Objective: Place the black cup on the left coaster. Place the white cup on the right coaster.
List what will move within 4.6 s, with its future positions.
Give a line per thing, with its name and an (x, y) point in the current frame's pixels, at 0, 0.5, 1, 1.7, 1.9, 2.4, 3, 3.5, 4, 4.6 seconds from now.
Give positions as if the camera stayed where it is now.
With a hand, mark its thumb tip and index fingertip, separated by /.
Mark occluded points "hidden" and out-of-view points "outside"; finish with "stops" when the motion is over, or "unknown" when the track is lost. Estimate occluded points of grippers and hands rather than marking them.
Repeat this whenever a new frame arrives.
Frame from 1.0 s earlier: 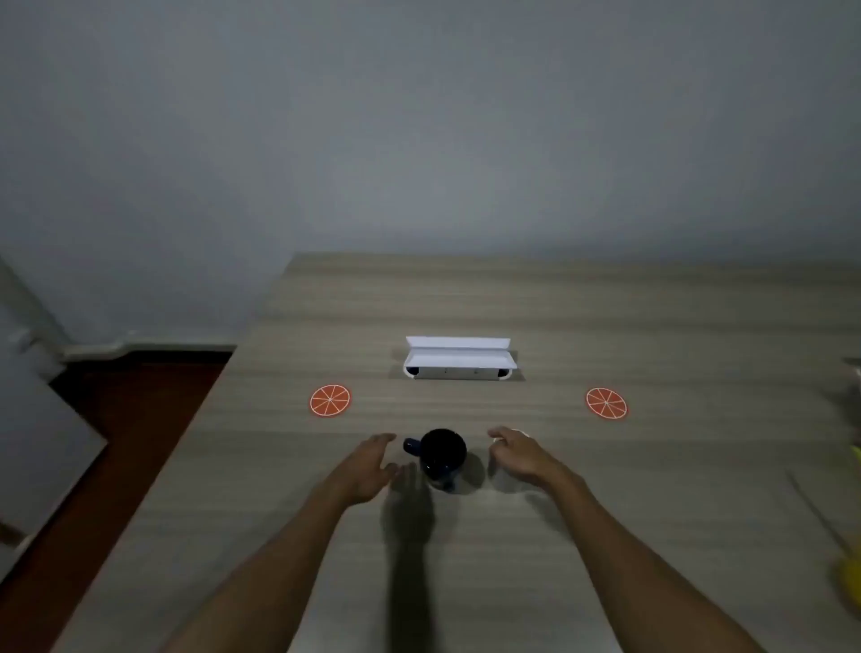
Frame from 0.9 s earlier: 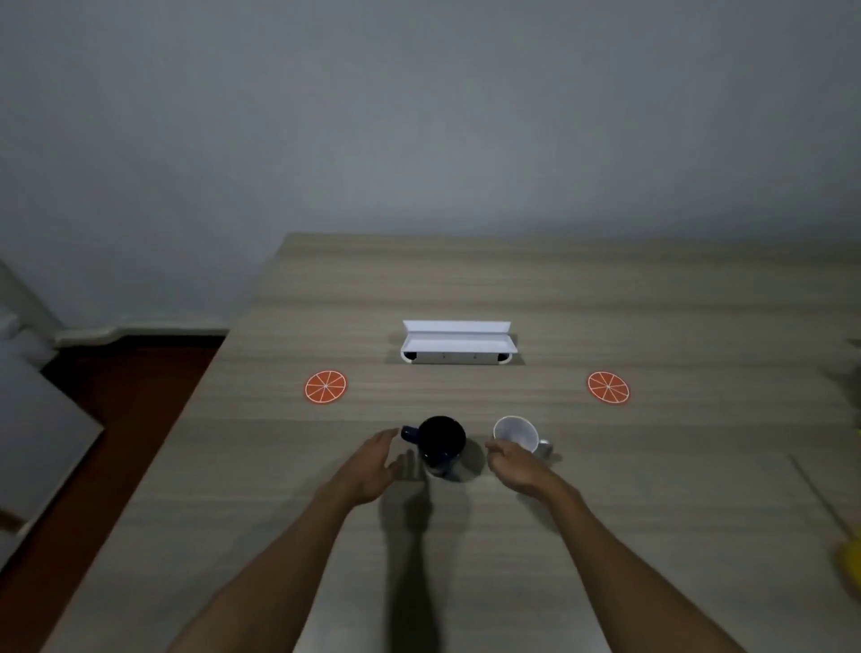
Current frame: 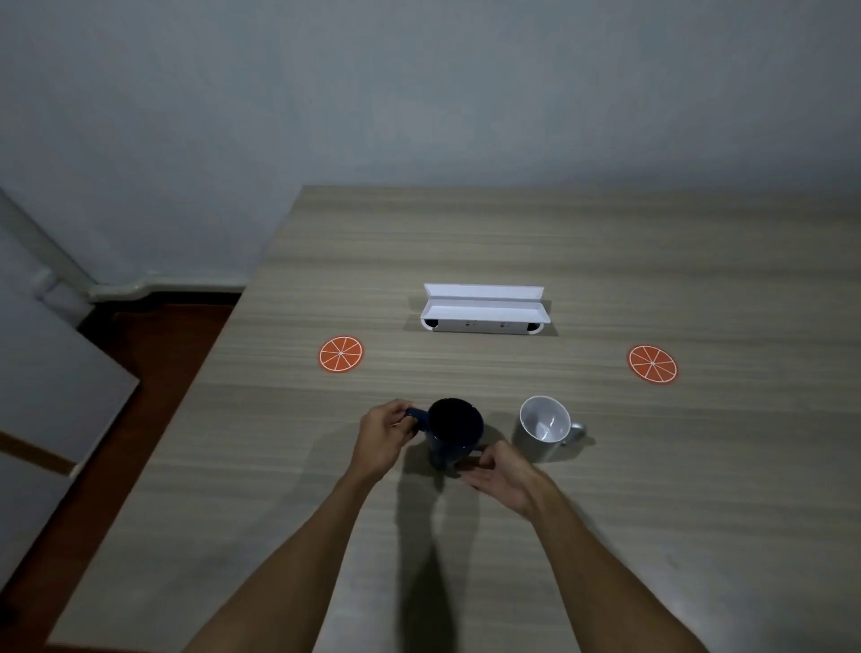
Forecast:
black mug: (453, 429) (421, 366) (339, 310) (334, 330) stops
white mug: (542, 427) (542, 427) (542, 427) (542, 427) (542, 427) (542, 427) (542, 427) (542, 427) (538, 413) (599, 315)
left hand: (410, 422)/(421, 418) (373, 366)/(379, 359) (295, 316)/(300, 310) (301, 338)/(307, 333) (299, 338)/(306, 333) (286, 314)/(278, 294) (487, 373)/(480, 358) (496, 441)/(494, 434) (511, 414)/(521, 422) (569, 305)/(574, 324)
right hand: (486, 470)/(466, 457) (467, 405)/(441, 396) (378, 335)/(362, 332) (354, 335)/(347, 339) (357, 335)/(345, 339) (388, 309)/(386, 312) (604, 385)/(587, 368) (579, 440)/(568, 423) (582, 420)/(576, 405) (647, 325)/(644, 312)

